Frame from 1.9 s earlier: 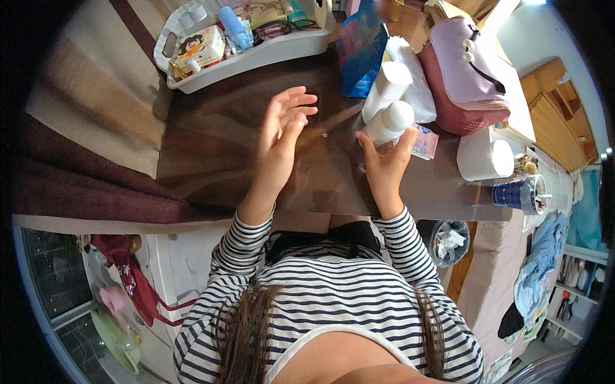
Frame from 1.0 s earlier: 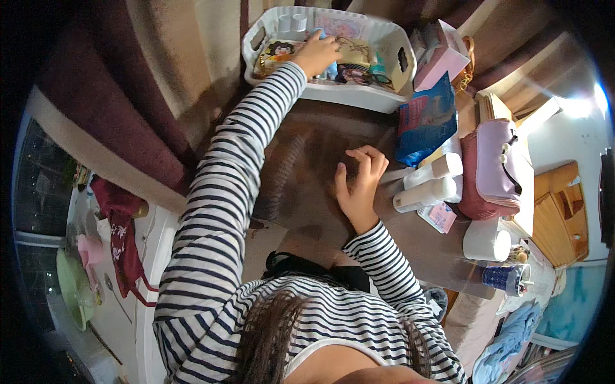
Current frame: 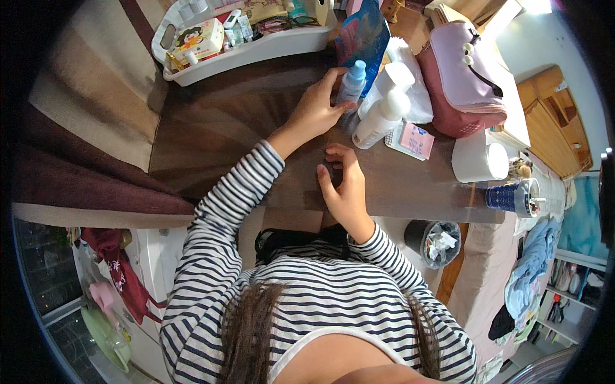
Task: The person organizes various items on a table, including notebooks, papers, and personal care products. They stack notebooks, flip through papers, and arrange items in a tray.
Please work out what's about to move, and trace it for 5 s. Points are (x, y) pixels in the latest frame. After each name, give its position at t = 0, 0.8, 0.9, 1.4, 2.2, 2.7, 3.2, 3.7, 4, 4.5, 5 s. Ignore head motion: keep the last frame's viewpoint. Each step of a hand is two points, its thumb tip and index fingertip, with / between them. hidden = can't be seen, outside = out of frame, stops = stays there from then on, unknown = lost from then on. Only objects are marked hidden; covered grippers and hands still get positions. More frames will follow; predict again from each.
slim frosted bottle with clear cap: hidden hidden hidden hidden (333, 122) (337, 112) (350, 108) stops
slim frosted bottle with white top: (195, 6) (195, 6) outside outside (406, 191) (412, 164) (407, 147) (397, 141) stops
small pink bottle with gold cap: (174, 62) (174, 62) (174, 62) (174, 62) (174, 62) (174, 62) (174, 62) (173, 59) (173, 58) (264, 67) (332, 80)
left hand: (354, 105)/(348, 75) (209, 12)/(187, 1) (210, 8)/outside outside (361, 119)/(349, 91) (342, 135)/(334, 114) (345, 128)/(339, 110) (280, 99)/(268, 77) (182, 59)/(170, 57) (262, 55)/(259, 47) (333, 86)/(330, 67)
right hand: (322, 167)/(333, 151) (276, 155)/(276, 149) (253, 146)/(252, 142) (253, 131)/(251, 129) (383, 183)/(404, 168) (392, 164)/(411, 152) (380, 159)/(401, 147) (387, 165)/(420, 160) (266, 161)/(266, 147) (282, 147)/(282, 139) (293, 162)/(295, 154)

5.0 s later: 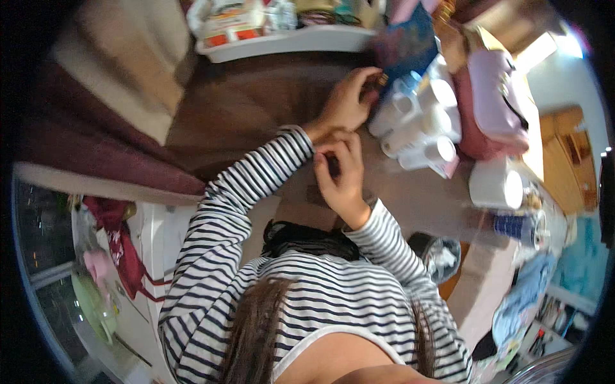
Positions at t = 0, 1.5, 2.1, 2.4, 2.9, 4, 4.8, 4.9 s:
tiny bottle with white cap: (232, 35) (373, 112) stops
thin-framed eyeglasses: (326, 18) (326, 18) (327, 4) (341, 48) outside stops
black sachet with pink floral print: (316, 19) (316, 19) (316, 19) (316, 19) (316, 19) (328, 20) (303, 73) (304, 97)
left hand: (373, 91)/(374, 71) (368, 115)/(365, 91) outside (304, 47)/(306, 50) (326, 26)/(324, 20) (312, 26)/(320, 18) (275, 83)/(273, 67) (295, 111)/(296, 100)
right hand: (322, 159)/(326, 152) (324, 159)/(327, 155) (327, 156)/(329, 150) (323, 156)/(325, 152) (324, 156)/(327, 153) (345, 24)/(336, 18) (325, 69)/(311, 63) (320, 103)/(316, 91)

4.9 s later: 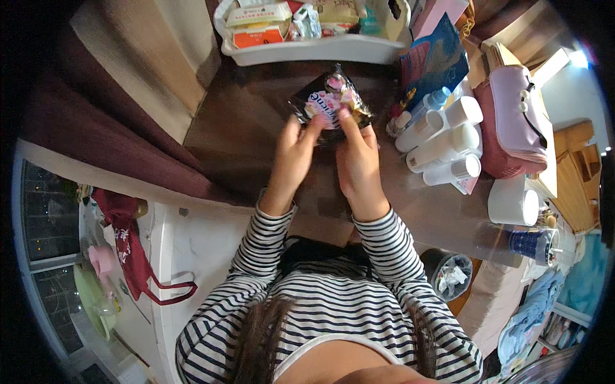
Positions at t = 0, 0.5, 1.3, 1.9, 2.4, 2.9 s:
black sachet with pink floral print: (331, 105) (345, 149) (356, 133) (367, 139) stops
black polka-dot hair clip: hidden hidden hidden hidden (381, 129) (372, 197)
left hand: (320, 119)/(320, 108) (333, 149)/(320, 129) (333, 138)/(311, 98) (359, 26)/(355, 22) (382, 114)/(377, 96) (363, 197)/(368, 175)
right hand: (347, 112)/(342, 99) (343, 164)/(359, 146) (336, 178)/(352, 139) (311, 118)/(318, 92) (388, 129)/(372, 133) (388, 191)/(382, 206)

